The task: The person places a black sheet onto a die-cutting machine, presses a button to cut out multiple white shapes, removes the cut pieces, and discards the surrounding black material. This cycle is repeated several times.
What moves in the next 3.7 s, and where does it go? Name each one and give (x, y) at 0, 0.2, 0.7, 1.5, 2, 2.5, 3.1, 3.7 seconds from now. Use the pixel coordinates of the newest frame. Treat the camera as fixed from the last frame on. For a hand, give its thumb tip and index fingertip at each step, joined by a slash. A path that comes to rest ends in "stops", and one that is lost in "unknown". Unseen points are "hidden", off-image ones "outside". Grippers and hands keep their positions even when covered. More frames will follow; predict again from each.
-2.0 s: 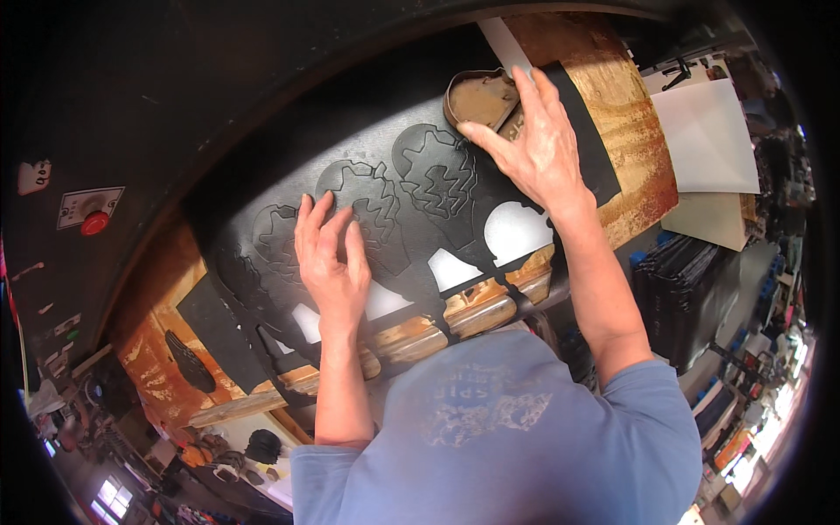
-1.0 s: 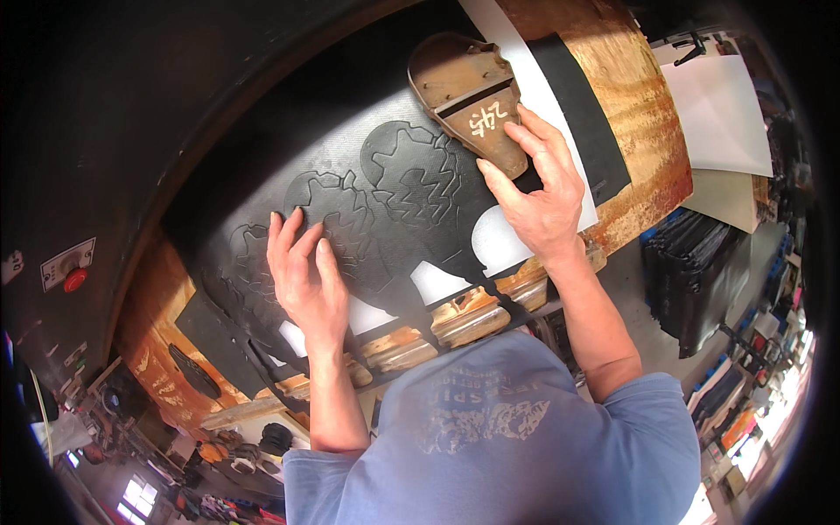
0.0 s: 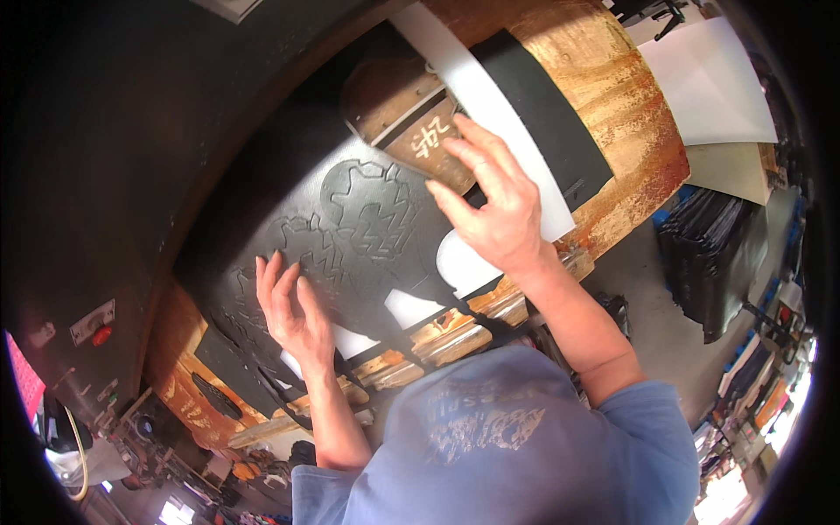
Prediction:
brown metal cutting die marked 245: (409, 121) (405, 123) (403, 121) hidden hidden hidden (394, 113) (531, 86)
left hand: (300, 281)/(295, 267) (294, 284)/(291, 268) (291, 292)/(289, 278) (410, 320)/(410, 317) (415, 317)/(411, 313) (429, 321)/(424, 316) (256, 327)/(233, 322) (224, 315)/(218, 313)
right hand: (439, 182)/(450, 142) (431, 188)/(444, 146) (427, 187)/(443, 134) (462, 190)/(474, 181) (500, 223)/(505, 224) (503, 222)/(510, 225) (416, 133)/(418, 75) (534, 95)/(565, 60)

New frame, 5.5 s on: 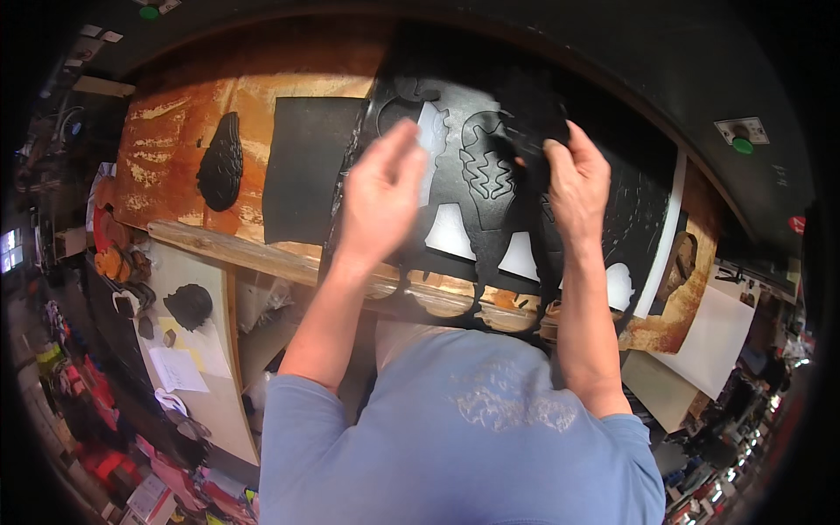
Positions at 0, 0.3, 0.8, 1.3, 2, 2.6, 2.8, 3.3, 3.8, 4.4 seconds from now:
bunch of black cut-out tread pieces: (532, 118) (522, 126) (493, 122) (493, 130) (500, 156) (514, 147) (500, 147) (536, 145) (517, 155) (496, 159)
left hand: (403, 146)/(392, 117) (407, 108)/(377, 85) (412, 91)/(394, 57) (428, 127)/(443, 113) (472, 148)/(486, 141) (458, 170)/(452, 140) (458, 164)/(445, 134) (485, 170)/(482, 124) (493, 161)/(495, 148) (445, 156)/(427, 134)
right hand: (539, 139)/(523, 115) (541, 152)/(535, 124) (521, 145)/(509, 120) (516, 160)/(509, 132) (520, 182)/(512, 149) (527, 163)/(527, 151) (517, 168)/(518, 150) (540, 158)/(533, 153) (511, 175)/(509, 162) (515, 180)/(518, 149)

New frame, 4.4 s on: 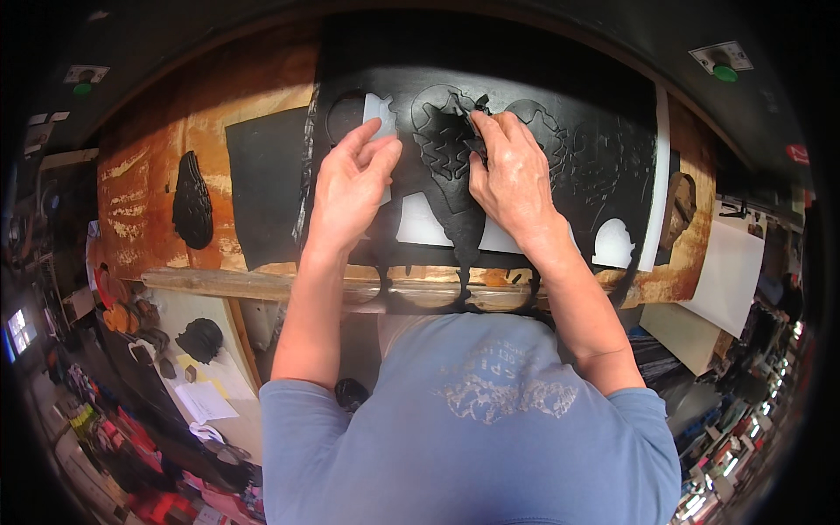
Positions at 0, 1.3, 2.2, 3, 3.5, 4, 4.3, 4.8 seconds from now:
bunch of black cut-out tread pieces: (455, 135) (526, 131) (533, 133) (571, 135) (610, 162) (667, 167) (603, 150) (593, 148)
left hand: (398, 145)/(379, 125) (435, 157)/(426, 123) (496, 133)/(484, 126) (493, 141)/(483, 112) (541, 170)/(535, 147) (563, 158)/(542, 143) (572, 154)/(551, 144) (560, 141)/(569, 141)
right hand: (481, 152)/(476, 119) (524, 139)/(517, 130) (544, 160)/(552, 128) (562, 153)/(565, 155) (617, 163)/(610, 149) (667, 172)/(665, 165) (603, 171)/(616, 148) (579, 170)/(606, 148)

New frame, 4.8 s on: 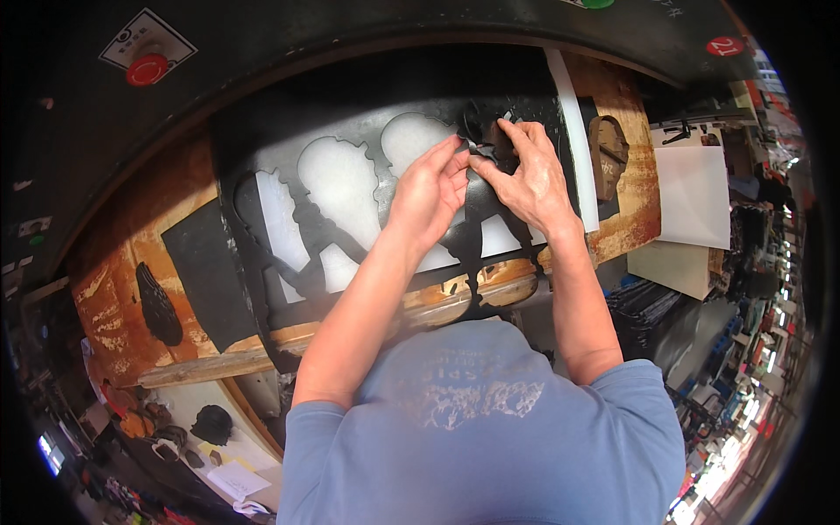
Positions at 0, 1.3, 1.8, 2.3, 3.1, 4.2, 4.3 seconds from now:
bunch of black cut-out tread pieces: (488, 134) (572, 152) (576, 111) (542, 103) (539, 101) (652, 132) (654, 135)
left hand: (449, 143)/(464, 136) (470, 178)/(456, 140) (516, 136)/(487, 128) (506, 116)/(509, 122) (499, 107)/(519, 109) (515, 131)/(496, 115) (528, 140)/(495, 119)
right hand: (481, 162)/(505, 128) (559, 168)/(559, 159) (580, 134)/(585, 115) (553, 121)/(556, 98) (533, 112)/(552, 91) (649, 127)/(647, 120) (655, 139)/(652, 126)

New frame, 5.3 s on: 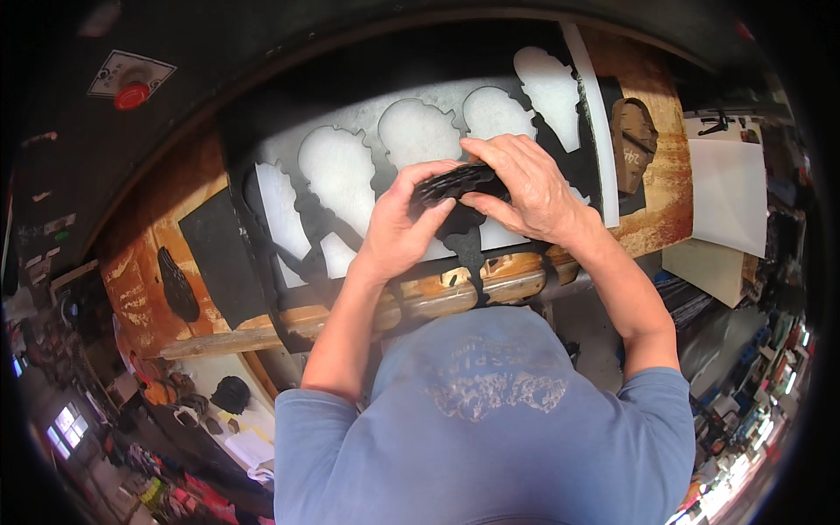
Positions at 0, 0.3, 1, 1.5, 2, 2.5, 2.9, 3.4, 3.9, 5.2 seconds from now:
bunch of black cut-out tread pieces: (459, 185) (470, 184) (464, 181) (245, 253) (174, 284) (180, 278) (182, 274) (170, 276) (192, 257) (228, 394)
stack of black tread pieces: (177, 285) (177, 285) (177, 285) (177, 285) (177, 285) (186, 289) (186, 286) (166, 288) (187, 270) (232, 392)
left hand: (448, 202)/(449, 162) (449, 206)/(442, 174) (440, 217)/(430, 188) (241, 283)/(231, 267) (185, 291)/(181, 280) (187, 276)/(173, 272) (190, 275)/(178, 270) (182, 293)/(164, 279) (195, 279)/(182, 263) (230, 399)/(232, 400)
right hand: (470, 198)/(462, 141) (482, 202)/(474, 137) (466, 207)/(453, 164) (277, 218)/(262, 169) (185, 265)/(191, 233) (192, 269)/(193, 242) (195, 265)/(193, 235) (163, 251)/(165, 217) (175, 220)/(181, 210) (207, 223)/(203, 217)

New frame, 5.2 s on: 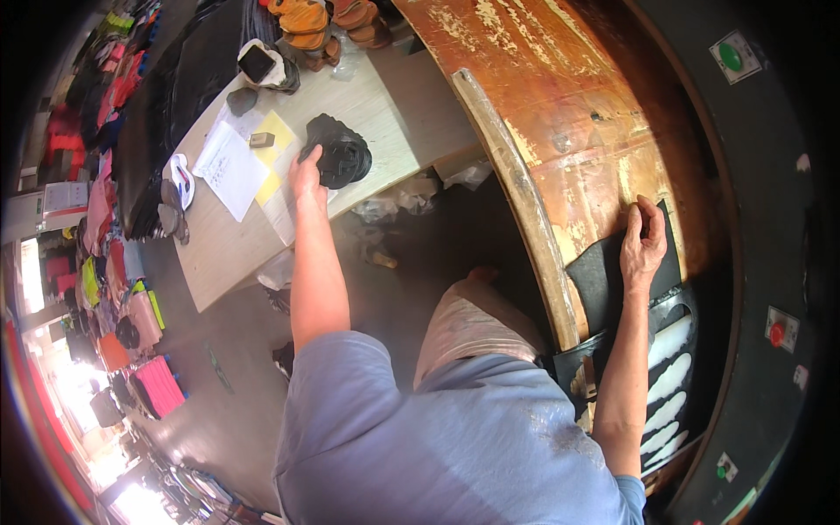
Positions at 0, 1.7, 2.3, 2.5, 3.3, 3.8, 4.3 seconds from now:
large glossy black sheet: (663, 374) (679, 398) (651, 406) (647, 408) (659, 416) (668, 417) (669, 424)
bunch of black cut-out tread pieces: (335, 147) (420, 200) stops
stack of black tread pieces: (337, 152) (417, 204) stops
left hand: (318, 144)/(309, 141) (714, 278)/(703, 264) (664, 361)/(654, 355) (689, 352)/(688, 330) (702, 353)/(705, 339) (695, 354)/(699, 343) (700, 352)/(708, 347)
right hand: (634, 209)/(637, 200) (647, 488)/(641, 490) (591, 518)/(585, 523) (643, 509)/(651, 510) (644, 499)/(653, 499) (642, 494)/(661, 489) (646, 492)/(657, 494)

